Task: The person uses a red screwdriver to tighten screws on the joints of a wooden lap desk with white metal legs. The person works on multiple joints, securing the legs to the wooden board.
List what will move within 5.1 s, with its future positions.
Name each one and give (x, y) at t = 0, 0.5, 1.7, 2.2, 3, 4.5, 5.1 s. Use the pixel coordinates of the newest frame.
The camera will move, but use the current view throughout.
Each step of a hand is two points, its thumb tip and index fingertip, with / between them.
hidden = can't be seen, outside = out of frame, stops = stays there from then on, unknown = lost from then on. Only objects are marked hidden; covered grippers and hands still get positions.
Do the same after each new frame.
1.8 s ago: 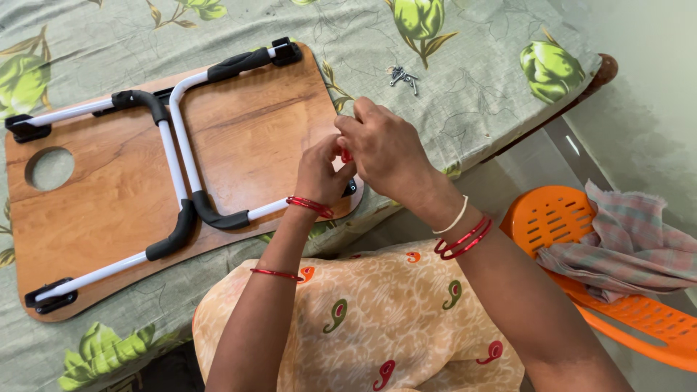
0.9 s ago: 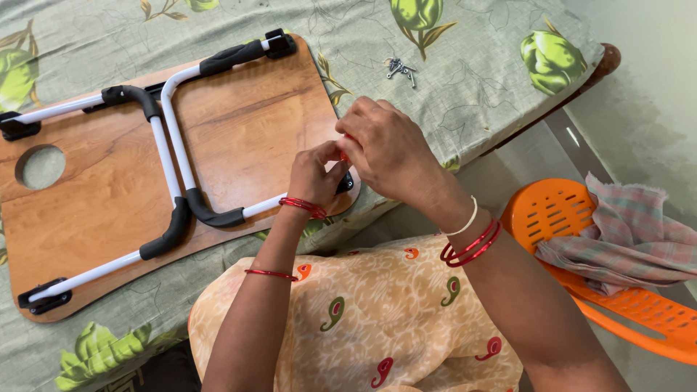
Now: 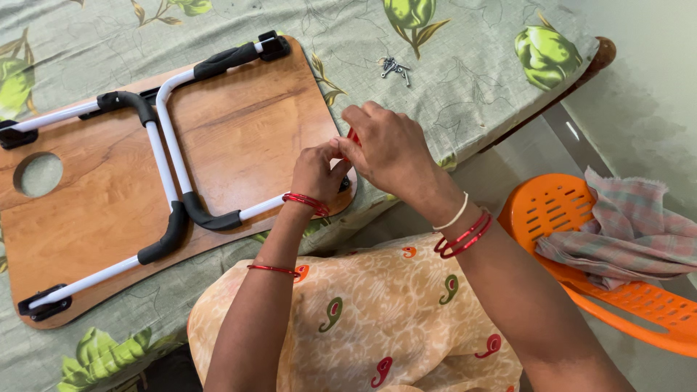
red screwdriver: (352, 139) (350, 151) (373, 149) (369, 150) (367, 150) (340, 159) (350, 157)
left hand: (349, 160)/(348, 153) (350, 155)/(347, 151) (335, 146)/(332, 165) (326, 151)/(335, 170) (324, 150)/(334, 173) (326, 154)/(335, 175) (324, 149)/(320, 152)
right hand: (341, 142)/(354, 128) (357, 143)/(353, 139) (382, 145)/(384, 135) (378, 144)/(381, 136) (376, 143)/(378, 136) (329, 141)/(333, 105) (348, 145)/(358, 129)

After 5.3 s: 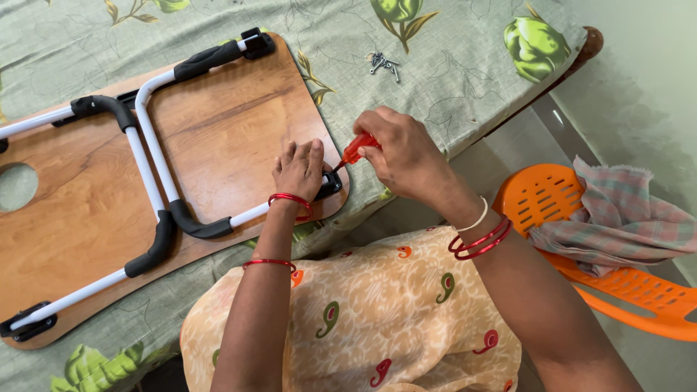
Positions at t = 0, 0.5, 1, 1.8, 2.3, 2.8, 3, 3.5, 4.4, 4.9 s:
red screwdriver: (356, 149) (364, 156) (357, 154) (357, 147) (360, 151) (361, 159) (363, 153) (365, 159) (370, 155) (373, 159)
right hand: (362, 148)/(361, 133) (356, 135)/(376, 116) (355, 149)/(352, 140) (350, 147)/(351, 124) (361, 147)/(356, 121) (354, 143)/(375, 129) (358, 143)/(364, 113) (359, 141)/(376, 115) (372, 133)/(376, 83) (374, 135)/(375, 93)

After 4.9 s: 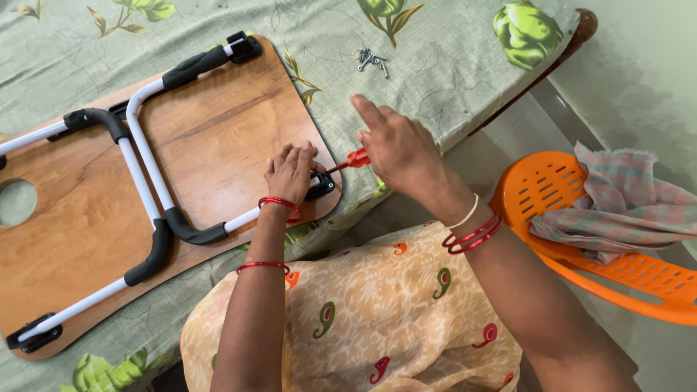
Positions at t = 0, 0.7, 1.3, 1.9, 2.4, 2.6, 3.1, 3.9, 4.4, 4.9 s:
red screwdriver: (358, 159) (356, 149) (356, 149) (373, 132) (416, 120) (426, 120) (422, 125) (348, 171) (341, 168) (333, 168)
small metal screw: hidden hidden hidden (324, 150) (332, 130) (336, 102) (345, 71) stops
left hand: (309, 145)/(317, 153) (307, 145)/(315, 150) (305, 144)/(315, 148) (326, 159)/(325, 149) (332, 130)/(328, 130) (341, 106)/(335, 100) (331, 163)/(325, 142) (322, 202)/(310, 175) stops
right hand: (358, 134)/(355, 93) (355, 130)/(356, 98) (362, 135)/(354, 105) (385, 119)/(386, 93) (445, 107)/(447, 93) (460, 112)/(458, 104) (458, 114)/(458, 106) (347, 157)/(359, 132) (338, 152)/(353, 132) (328, 151)/(331, 134)

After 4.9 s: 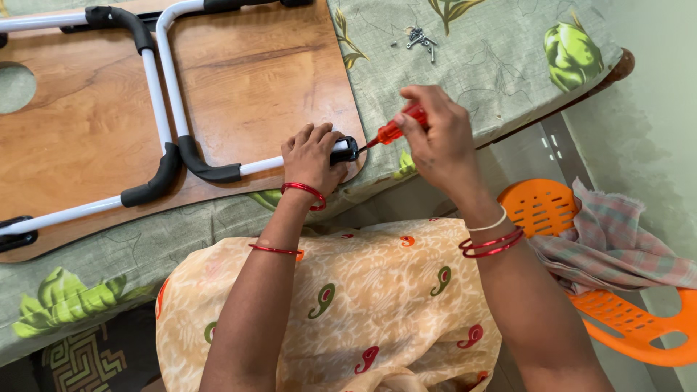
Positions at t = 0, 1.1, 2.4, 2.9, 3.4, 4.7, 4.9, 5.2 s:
red screwdriver: (393, 130) (386, 128) (384, 129) (386, 124) (386, 117) (381, 115) (376, 121) (376, 125)
left hand: (341, 168)/(340, 138) (396, 136)/(386, 128) (394, 132)/(382, 122) (397, 133)/(393, 124) (395, 129)/(390, 115) (389, 133)/(382, 119) (385, 136)/(376, 123) (380, 138)/(375, 123)
right hand: (395, 110)/(402, 94) (407, 43)/(382, 66) (399, 46)/(369, 72) (379, 59)/(372, 73) (380, 98)/(415, 105) (366, 119)/(402, 116) (375, 118)/(391, 109) (389, 127)/(374, 120)

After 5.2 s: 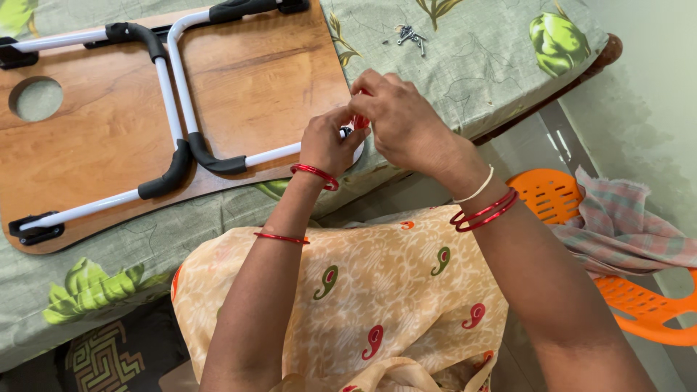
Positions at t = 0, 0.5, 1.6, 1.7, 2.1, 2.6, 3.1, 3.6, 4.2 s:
red screwdriver: (360, 117) (364, 119) (364, 113) (361, 117) (353, 103) (357, 119) (362, 113) (358, 118) (356, 113)
left hand: (367, 130)/(361, 117) (372, 127)/(358, 116) (375, 121)/(367, 104) (372, 121)/(365, 105) (368, 113)/(351, 103) (370, 119)/(362, 112) (370, 124)/(360, 113) (369, 125)/(364, 110) (370, 125)/(352, 117)
right hand: (371, 115)/(356, 109) (359, 104)/(378, 100) (378, 108)/(365, 108) (370, 112)/(354, 112) (347, 107)/(368, 95) (359, 104)/(356, 98) (354, 108)/(376, 97) (373, 113)/(357, 112) (343, 118)/(370, 97)

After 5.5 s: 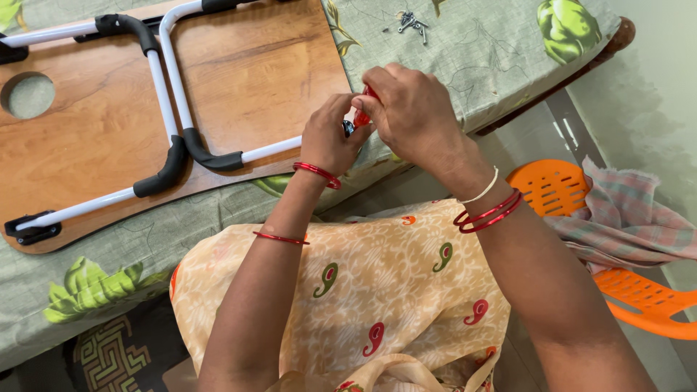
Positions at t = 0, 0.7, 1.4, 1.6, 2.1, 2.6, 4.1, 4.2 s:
red screwdriver: (364, 112) (367, 120) (378, 122) (375, 122) (371, 118) (369, 120) (384, 120) (385, 120)
left hand: (372, 124)/(360, 103) (364, 131)/(361, 107) (343, 149)/(353, 147) (349, 157)/(357, 146) (351, 158)/(354, 143) (352, 158)/(350, 143) (357, 156)/(352, 143) (359, 157)/(350, 143)
right hand: (356, 99)/(370, 90) (358, 101)/(385, 101) (374, 101)/(398, 90) (377, 100)/(384, 80) (362, 99)/(397, 104) (374, 114)/(378, 100) (386, 100)/(398, 85) (386, 99)/(403, 85)

